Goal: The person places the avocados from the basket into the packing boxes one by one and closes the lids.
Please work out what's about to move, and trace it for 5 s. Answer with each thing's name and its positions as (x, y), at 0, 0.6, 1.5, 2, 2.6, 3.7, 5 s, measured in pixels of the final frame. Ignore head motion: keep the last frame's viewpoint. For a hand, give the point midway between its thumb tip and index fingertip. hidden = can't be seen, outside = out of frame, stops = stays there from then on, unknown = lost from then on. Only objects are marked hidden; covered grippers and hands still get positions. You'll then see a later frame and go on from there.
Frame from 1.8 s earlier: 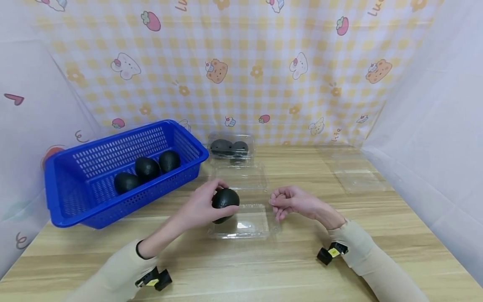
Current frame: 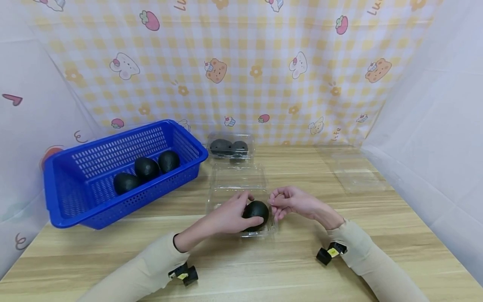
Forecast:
left hand: (256, 211) (254, 214) (242, 203) (230, 189) (213, 174) (167, 160) (130, 163)

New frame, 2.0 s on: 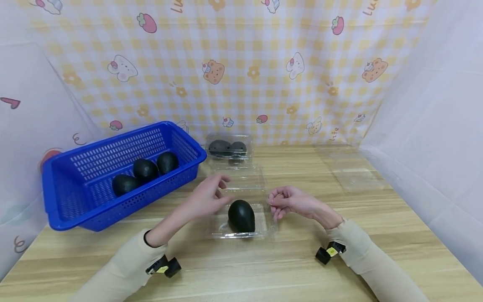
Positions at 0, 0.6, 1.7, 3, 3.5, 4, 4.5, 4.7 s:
left hand: (229, 190) (211, 175) (165, 161) (129, 165) (125, 179) (120, 190) (117, 188) (119, 182)

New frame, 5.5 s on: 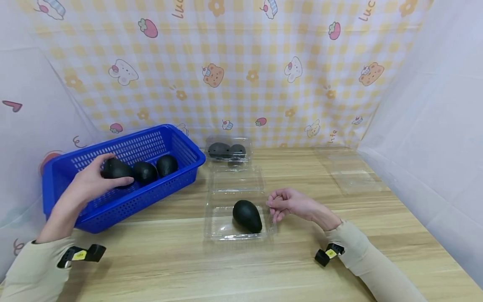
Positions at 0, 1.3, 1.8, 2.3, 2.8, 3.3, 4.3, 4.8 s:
dark green avocado: (117, 171) (144, 163) (167, 172) (187, 184) (200, 193) (214, 203) (222, 212) (224, 215)
left hand: (115, 165) (143, 157) (168, 169) (190, 181) (203, 191) (216, 203) (226, 211) (226, 210)

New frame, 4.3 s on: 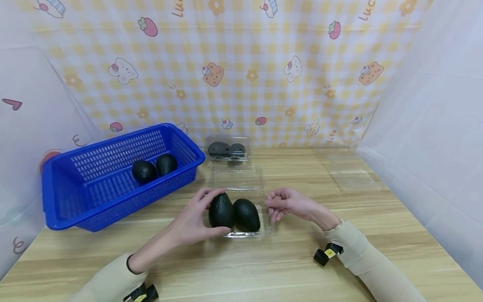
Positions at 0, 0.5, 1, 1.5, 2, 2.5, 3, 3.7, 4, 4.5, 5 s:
dark green avocado: (221, 211) (223, 214) (226, 216) (226, 217) (229, 220) stops
left hand: (225, 210) (225, 209) (225, 210) (224, 209) (223, 214) (221, 212) (207, 196) (203, 190) (206, 189) (207, 192) (207, 193)
right hand: (265, 206) (265, 206) (264, 206) (265, 206) (266, 206) (266, 208) (267, 202) (264, 192) (263, 192) stops

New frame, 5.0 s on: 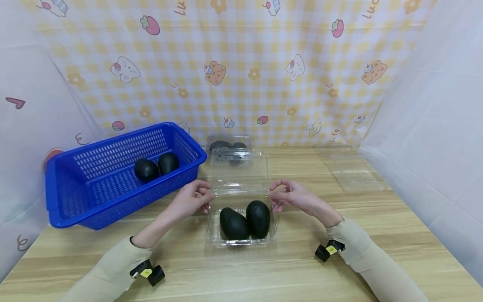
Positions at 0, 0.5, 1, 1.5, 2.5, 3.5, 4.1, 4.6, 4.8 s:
dark green avocado: (258, 219) (258, 219) (258, 219) (258, 219) (258, 219) (258, 219) (254, 207) (255, 202) (255, 199)
dark green avocado: (235, 224) (235, 224) (235, 224) (235, 224) (235, 224) (235, 224) (232, 211) (233, 205) (232, 203)
left hand: (209, 192) (209, 193) (207, 192) (206, 190) (204, 187) (206, 203) (206, 196) stops
right hand: (268, 194) (268, 194) (268, 191) (268, 190) (269, 190) (270, 204) (268, 199) (268, 194) (269, 192)

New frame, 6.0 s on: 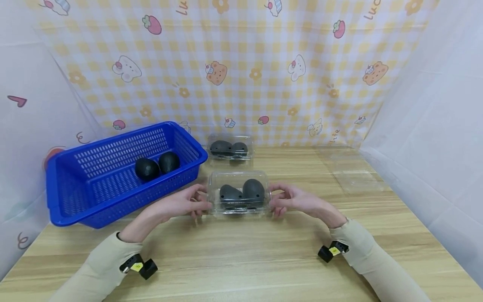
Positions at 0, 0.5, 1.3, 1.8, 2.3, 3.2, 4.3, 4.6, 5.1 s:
dark green avocado: (254, 194) (254, 194) (254, 191) (254, 192) (254, 191) (258, 189) (277, 184) (281, 184) (290, 181)
dark green avocado: (232, 198) (232, 198) (232, 195) (232, 194) (232, 194) (237, 192) (257, 186) (261, 186) (270, 183)
clear plastic clamshell box: (239, 194) (239, 194) (239, 192) (240, 192) (239, 192) (245, 189) (265, 184) (269, 183) (278, 180)
left hand: (206, 199) (206, 211) (208, 210) (208, 210) (207, 210) (215, 209) (237, 201) (242, 200) (252, 196)
right hand: (266, 198) (267, 209) stops

